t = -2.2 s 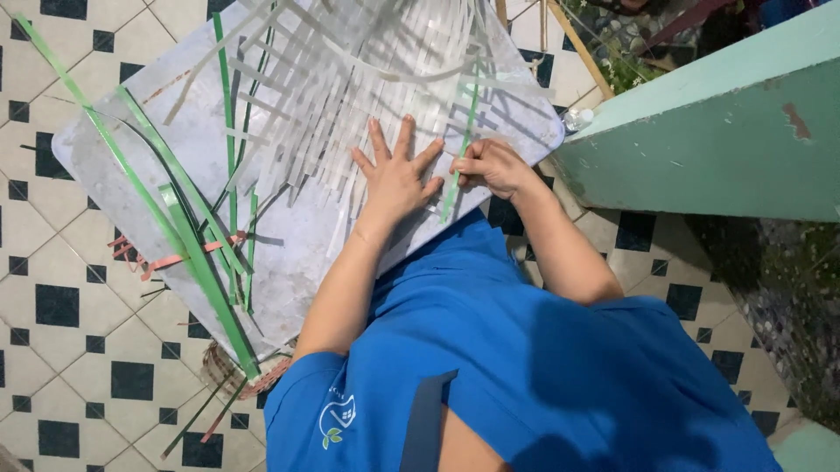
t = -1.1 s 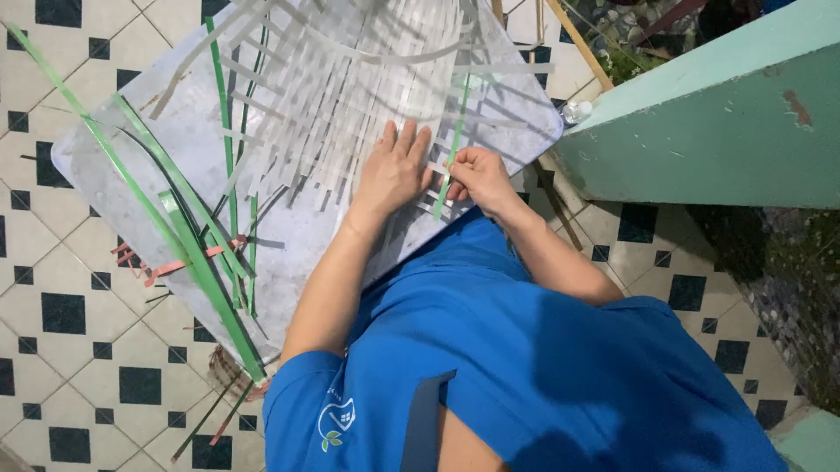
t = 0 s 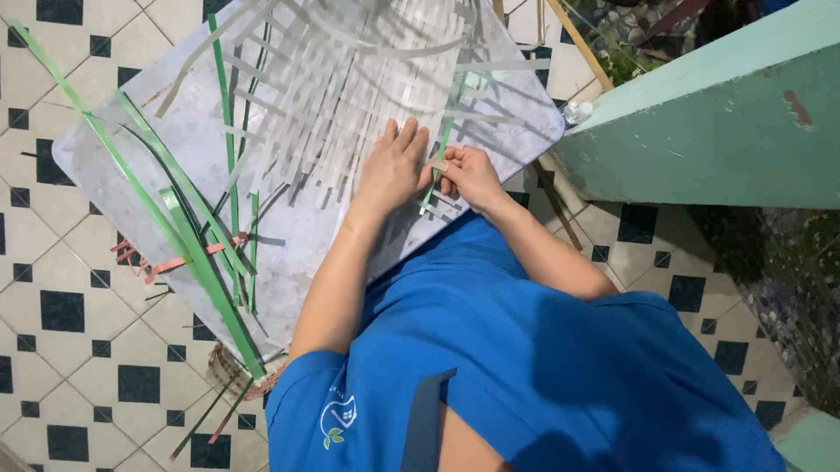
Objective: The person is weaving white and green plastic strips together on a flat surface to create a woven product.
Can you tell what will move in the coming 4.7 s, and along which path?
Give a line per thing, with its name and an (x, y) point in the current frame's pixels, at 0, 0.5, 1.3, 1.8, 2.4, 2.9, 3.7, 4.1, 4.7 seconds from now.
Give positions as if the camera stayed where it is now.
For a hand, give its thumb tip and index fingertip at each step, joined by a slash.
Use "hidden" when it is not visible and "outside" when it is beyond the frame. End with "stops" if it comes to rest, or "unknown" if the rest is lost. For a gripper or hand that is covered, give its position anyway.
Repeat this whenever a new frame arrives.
left hand: (431, 169)/(427, 130) (427, 168)/(426, 131) (422, 181)/(426, 136) (421, 181)/(425, 137) (420, 181)/(426, 138) (425, 203)/(429, 136) (417, 231)/(436, 137) (413, 218)/(437, 142) (424, 196)/(428, 133)

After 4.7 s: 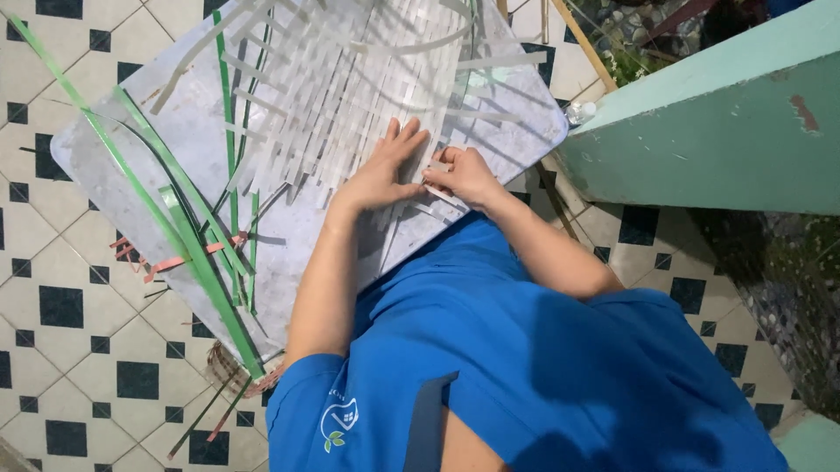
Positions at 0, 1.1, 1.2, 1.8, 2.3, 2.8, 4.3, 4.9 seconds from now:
white woven plastic strip fan: (371, 89) (375, 69) (367, 67) (408, 69) (402, 76) (350, 48) (366, 41) (337, 47)
green plastic edge strip: (444, 134) (466, 89) (469, 90) (488, 98) (506, 106) (431, 136) (412, 146) (412, 148)
left hand: (424, 196)/(430, 133) (441, 205)/(435, 135) (447, 206)/(435, 135) (461, 211)/(456, 158) (452, 209)/(443, 162) (423, 226)/(410, 204) (335, 135)/(341, 126) (336, 133)/(327, 121)
right hand: (425, 173)/(431, 168) (499, 90)/(497, 72) (483, 78)/(484, 46) (486, 124)/(487, 103) (468, 158)/(462, 150) (410, 134)/(414, 142) (470, 163)/(450, 142) (487, 135)/(459, 130)

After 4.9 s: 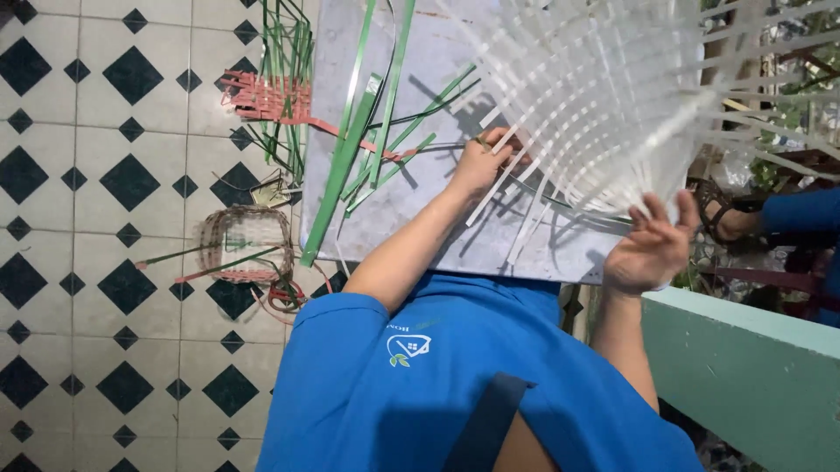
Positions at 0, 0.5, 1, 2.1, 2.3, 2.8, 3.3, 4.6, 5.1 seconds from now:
white woven plastic strip fan: (597, 98) (578, 117) (589, 117) (631, 153) (641, 159) (650, 194) (663, 181) (605, 131) (604, 129)
green plastic edge strip: (558, 203) (535, 194) (532, 174) (556, 147) (563, 157) (588, 152) (591, 133) (513, 128) (504, 125)
left hand: (514, 147)/(516, 134) (497, 136)/(498, 131) (501, 139)/(508, 113) (562, 166)/(555, 159) (578, 167)/(579, 141) (585, 169)/(589, 139) (572, 154)/(582, 141) (526, 148)/(524, 142) (516, 147)/(518, 124)
right hand: (667, 242)/(636, 222) (549, 212)/(551, 184) (556, 188)/(552, 177) (579, 196)/(571, 174) (616, 201)/(611, 185) (557, 222)/(555, 212) (560, 212)/(553, 225) (514, 203)/(526, 171) (525, 197)/(524, 174)

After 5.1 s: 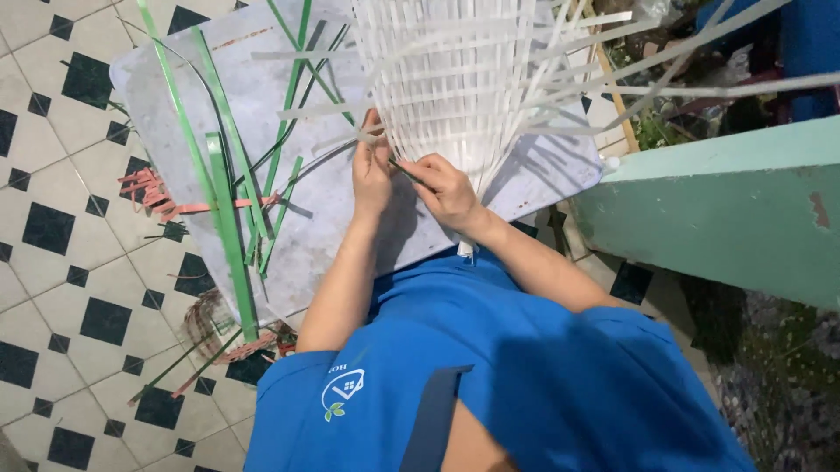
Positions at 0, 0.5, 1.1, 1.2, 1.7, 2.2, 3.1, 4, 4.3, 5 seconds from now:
white woven plastic strip fan: (449, 76) (451, 81) (440, 78) (436, 80) (441, 80) (427, 99) (429, 106) (449, 92) (449, 98) (418, 94)
green plastic edge strip: (354, 125) (359, 127) (358, 142) (355, 143) (358, 158) (363, 159) (388, 151) (364, 138) (382, 137) (369, 130)
left hand: (378, 139)/(372, 112) (389, 150)/(366, 121) (383, 148)/(379, 126) (382, 153)/(375, 136) (404, 158)/(391, 134) (407, 164)/(393, 136) (442, 180)/(384, 150) (396, 167)/(384, 140) (412, 174)/(409, 152) (389, 175)/(390, 191)
right hand: (414, 180)/(400, 161) (416, 183)/(405, 166) (426, 191)/(413, 176) (427, 192)/(416, 177) (447, 181)/(444, 163) (491, 64)/(488, 28) (434, 53)/(434, 41) (514, 162)/(525, 136) (478, 156)/(481, 151) (478, 157)/(481, 148)

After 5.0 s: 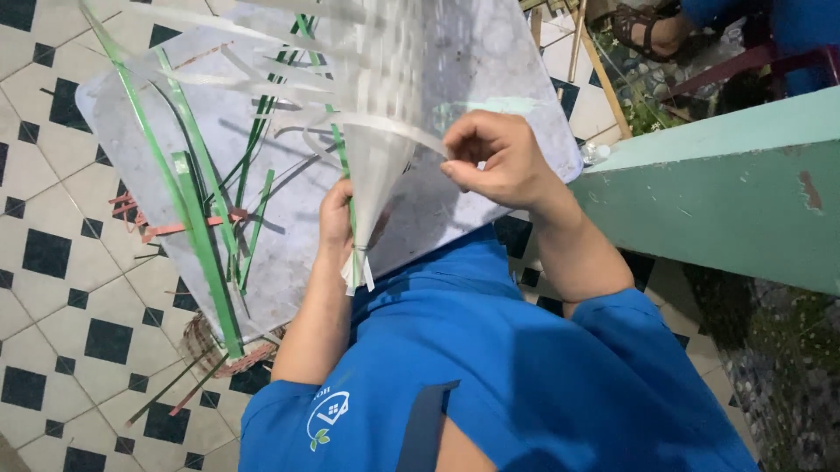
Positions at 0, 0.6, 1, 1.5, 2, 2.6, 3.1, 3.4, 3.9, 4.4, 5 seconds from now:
white woven plastic strip fan: (378, 98) (380, 103) (376, 98) (387, 83) (401, 78) (428, 75) (437, 76) (432, 76) (436, 74) (430, 75) (440, 79)
green plastic edge strip: (337, 138) (338, 137) (333, 136) (323, 141) (331, 127) (329, 118) (349, 108) stops
left hand: (361, 182)/(363, 198) (367, 175)/(370, 187) (373, 171)/(370, 170) (384, 179)/(362, 150) (401, 178)/(371, 143) (415, 178)/(364, 143) (413, 179)/(362, 144) (409, 177)/(362, 146) (413, 180)/(362, 145) (412, 183)/(358, 143) (413, 193)/(359, 154)
right hand: (440, 161)/(442, 152) (400, 150)/(406, 139) (419, 152)/(425, 140) (453, 149)/(458, 146) (459, 149)/(463, 148) (463, 150)/(477, 145) (467, 165)/(477, 159) (447, 176)/(465, 174) (462, 159)/(474, 159) (445, 162)/(453, 160) (456, 165)/(457, 164)

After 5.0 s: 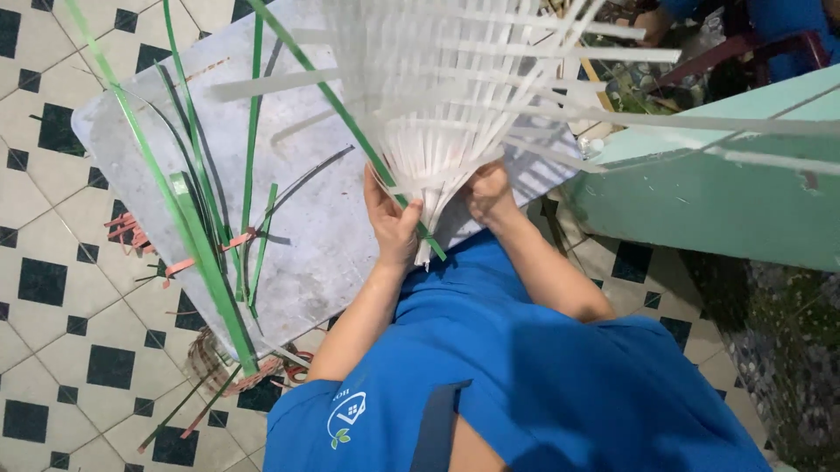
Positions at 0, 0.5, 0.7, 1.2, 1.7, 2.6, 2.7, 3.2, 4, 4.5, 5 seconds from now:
white woven plastic strip fan: (436, 85) (422, 88) (422, 90) (423, 86) (428, 86) (433, 93) (432, 89) (431, 87) (419, 86) stops
green plastic edge strip: (345, 115) (324, 123) (334, 124) (360, 130) (362, 124) (389, 134) (394, 131) (391, 127) (364, 131) (365, 130) (325, 123)
left hand: (416, 199)/(360, 164) (403, 195)/(350, 161) (404, 197)/(351, 159) (402, 203)/(353, 171) (425, 213)/(373, 164) (426, 216)/(382, 171) (426, 215)/(382, 170) (425, 212)/(383, 169) (419, 210)/(382, 170) (419, 204)/(382, 165) (419, 208)/(395, 178)
right hand: (456, 169)/(457, 168) (430, 173)/(434, 169) (458, 209)/(446, 179) (450, 168)/(452, 169) (443, 161)/(452, 168) (425, 159)/(430, 160) (423, 159)/(428, 160) (427, 171)/(424, 161) (409, 160)/(415, 155) (415, 186)/(411, 189) (465, 169)/(472, 153)

